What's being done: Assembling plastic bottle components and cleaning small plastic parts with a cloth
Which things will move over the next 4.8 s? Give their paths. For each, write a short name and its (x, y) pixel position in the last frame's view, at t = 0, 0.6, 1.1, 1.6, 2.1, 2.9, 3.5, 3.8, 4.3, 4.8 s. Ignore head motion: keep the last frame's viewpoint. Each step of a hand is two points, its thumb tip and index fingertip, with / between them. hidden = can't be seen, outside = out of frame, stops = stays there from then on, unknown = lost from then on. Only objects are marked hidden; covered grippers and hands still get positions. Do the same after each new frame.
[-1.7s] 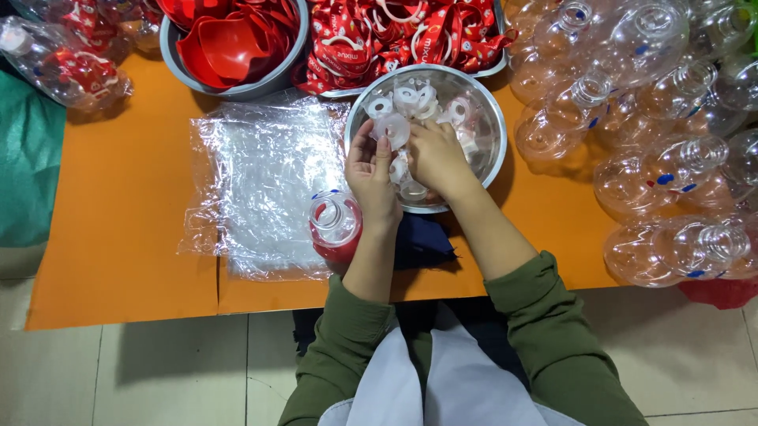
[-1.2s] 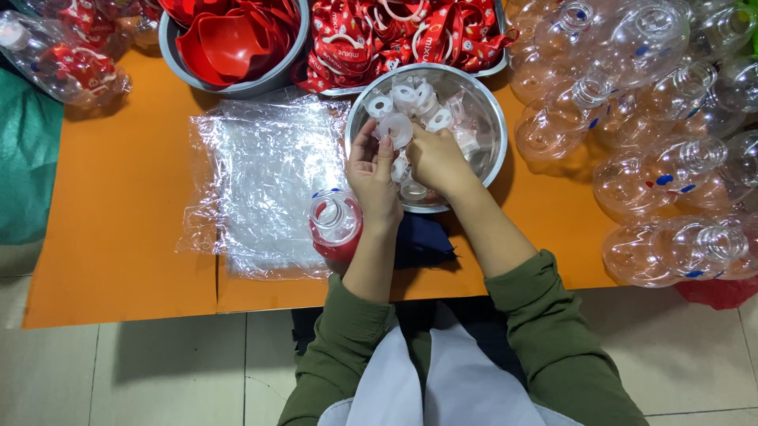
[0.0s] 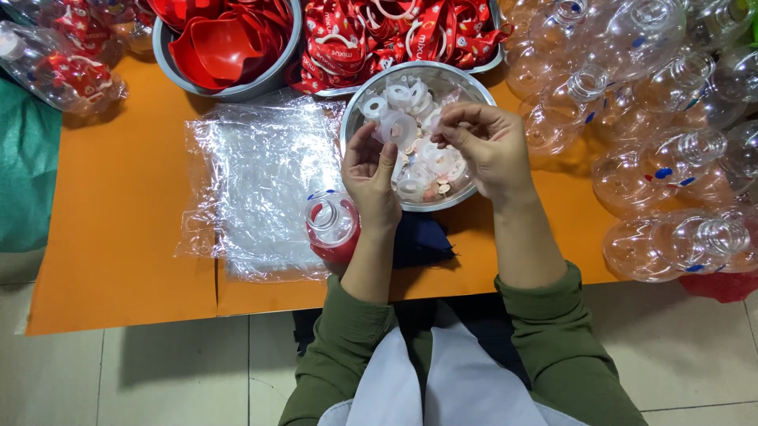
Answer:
translucent plastic cap with center hole: (398, 129) (406, 143) (407, 143) (405, 146) (404, 145) (400, 141) (400, 141) (400, 141) (396, 138) (402, 141)
small pale plastic plug: (436, 129) (423, 136) (411, 143) hidden hidden hidden hidden hidden hidden hidden
right hand: (443, 128)/(446, 121) (424, 136)/(424, 133) (414, 139)/(414, 142) (408, 144)/(406, 144) (409, 140)/(409, 141) (413, 141)/(411, 141) (411, 142)/(404, 147) (405, 139)/(407, 143) (397, 148)/(406, 117) (404, 152)/(408, 125)

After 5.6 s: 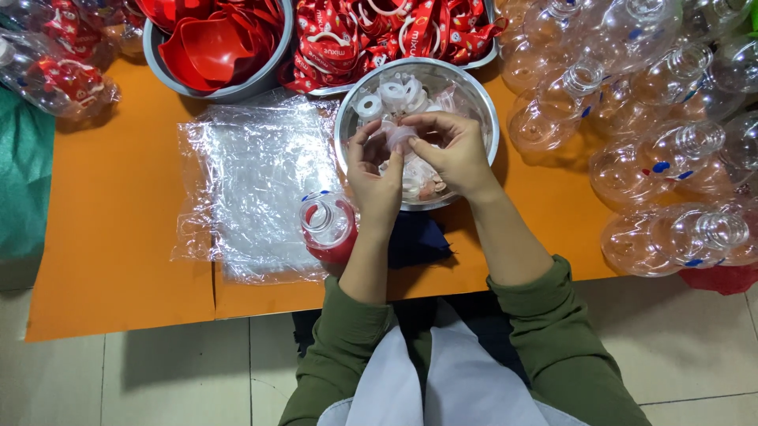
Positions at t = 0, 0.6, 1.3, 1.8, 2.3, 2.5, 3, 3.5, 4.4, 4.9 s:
translucent plastic cap with center hole: (400, 137) (393, 138) (406, 130) (403, 134) (399, 134) (401, 133) (400, 136) (409, 135) (400, 141) (385, 132)
left hand: (400, 143)/(374, 120) (386, 142)/(356, 122) (400, 144)/(389, 116) (399, 148)/(388, 122) (397, 145)/(385, 124) (399, 144)/(387, 122) (403, 142)/(384, 123) (412, 146)/(396, 120) (394, 142)/(390, 125) (393, 134)/(371, 116)
right hand: (404, 140)/(402, 118) (398, 151)/(397, 119) (405, 142)/(424, 108) (405, 145)/(421, 109) (406, 142)/(406, 117) (408, 141)/(408, 116) (404, 141)/(404, 117) (408, 134)/(410, 114) (400, 143)/(397, 116) (394, 138)/(395, 128)

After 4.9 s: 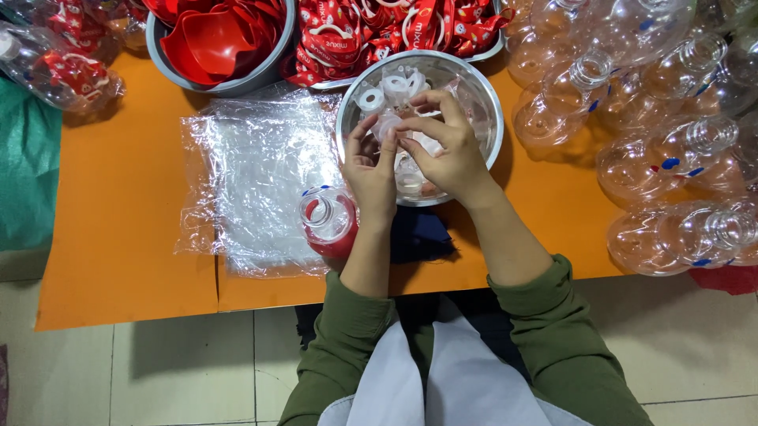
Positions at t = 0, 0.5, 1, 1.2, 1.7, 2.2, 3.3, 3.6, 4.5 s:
left hand: (396, 131)/(374, 112) (384, 131)/(368, 117) (373, 134)/(356, 118) (374, 134)/(356, 118) (373, 135)/(357, 119) (373, 135)/(357, 118) (374, 138)/(358, 121) (375, 138)/(359, 121) (382, 143)/(360, 119)
right hand: (397, 136)/(398, 125) (401, 127)/(414, 128) (411, 153)/(411, 156) (410, 144)/(402, 146) (401, 147)/(399, 142) (406, 138)/(406, 139) (410, 145)/(407, 144) (407, 138)/(408, 136) (418, 147)/(423, 130)

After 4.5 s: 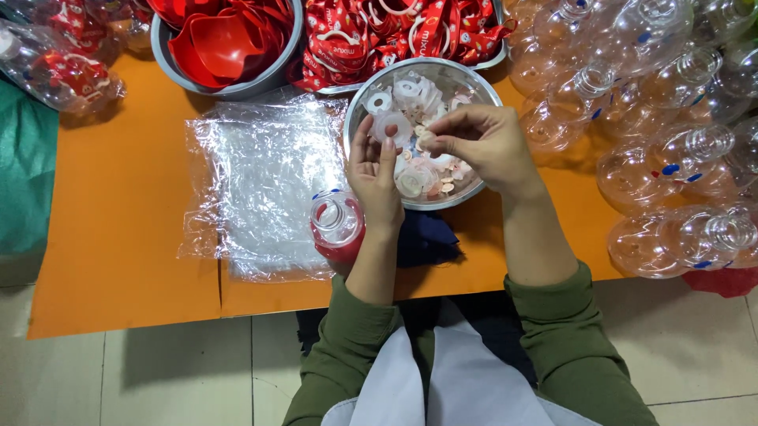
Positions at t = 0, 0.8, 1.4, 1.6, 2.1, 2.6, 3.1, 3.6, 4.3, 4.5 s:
translucent plastic cap with center hole: (392, 130) (407, 139) (407, 141) (408, 141) (404, 140) (405, 137) (412, 136) (398, 137) (413, 135) (412, 134)
small cream plastic plug: (424, 138) (415, 159) (409, 151) (409, 147) hidden hidden hidden hidden hidden hidden
left hand: (390, 141)/(368, 118) (404, 151)/(370, 116) (392, 152)/(380, 127) (392, 151)/(382, 128) (402, 149)/(382, 122) (400, 147)/(377, 120) (408, 149)/(386, 124) (393, 147)/(374, 125) (416, 145)/(400, 118) (412, 144)/(400, 129)
right hand: (427, 144)/(431, 128) (415, 154)/(422, 155) (415, 146)/(417, 147) (412, 146)/(414, 145) (410, 141)/(409, 144) (412, 133)/(424, 117) (417, 138)/(419, 112) (408, 153)/(420, 111) (421, 140)/(426, 108) (419, 138)/(424, 105)

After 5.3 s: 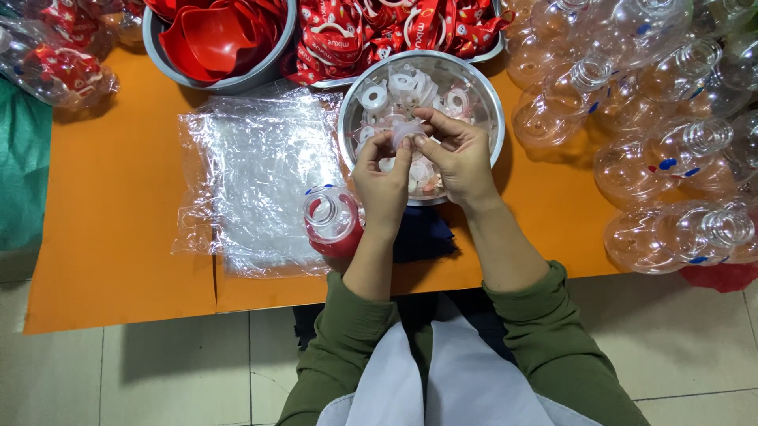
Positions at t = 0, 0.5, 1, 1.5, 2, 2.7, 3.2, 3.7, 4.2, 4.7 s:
translucent plastic cap with center hole: (407, 130) (404, 129) (399, 127) (401, 129) (403, 131) (399, 127) (408, 137) (407, 137) (404, 136) (392, 126)
left hand: (407, 141)/(398, 135) (405, 134)/(398, 135) (394, 136)/(387, 144) (398, 136)/(392, 128) (403, 137)/(398, 130) (399, 136)/(395, 131) (407, 139)/(407, 138) (405, 139)/(408, 135) (405, 138)/(404, 140) (385, 131)/(389, 134)
right hand: (415, 139)/(419, 110) (414, 138)/(414, 108) (408, 133)/(407, 134) (409, 135)/(409, 139) (410, 135)/(415, 140) (407, 138)/(411, 121) (418, 138)/(417, 124) (413, 135)/(416, 123) (410, 137)/(413, 125) (404, 136)/(410, 119)

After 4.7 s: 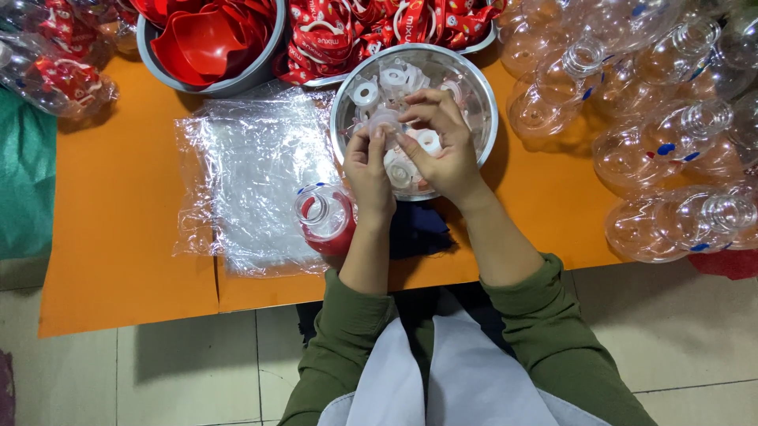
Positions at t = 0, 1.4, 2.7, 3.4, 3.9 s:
translucent plastic cap with center hole: (385, 124) (369, 121) (373, 123) (384, 132) (388, 130)
small cream plastic plug: hidden (410, 121) (398, 119) (413, 139) (390, 142)
left hand: (378, 129)/(383, 132) (362, 128)/(367, 122) (364, 131)/(368, 128) (364, 135)/(376, 134) (373, 137)/(385, 143)
right hand: (395, 134)/(400, 117) (425, 125)/(419, 123) (401, 129)/(399, 125) (406, 143)/(417, 121) (389, 138)/(389, 132)

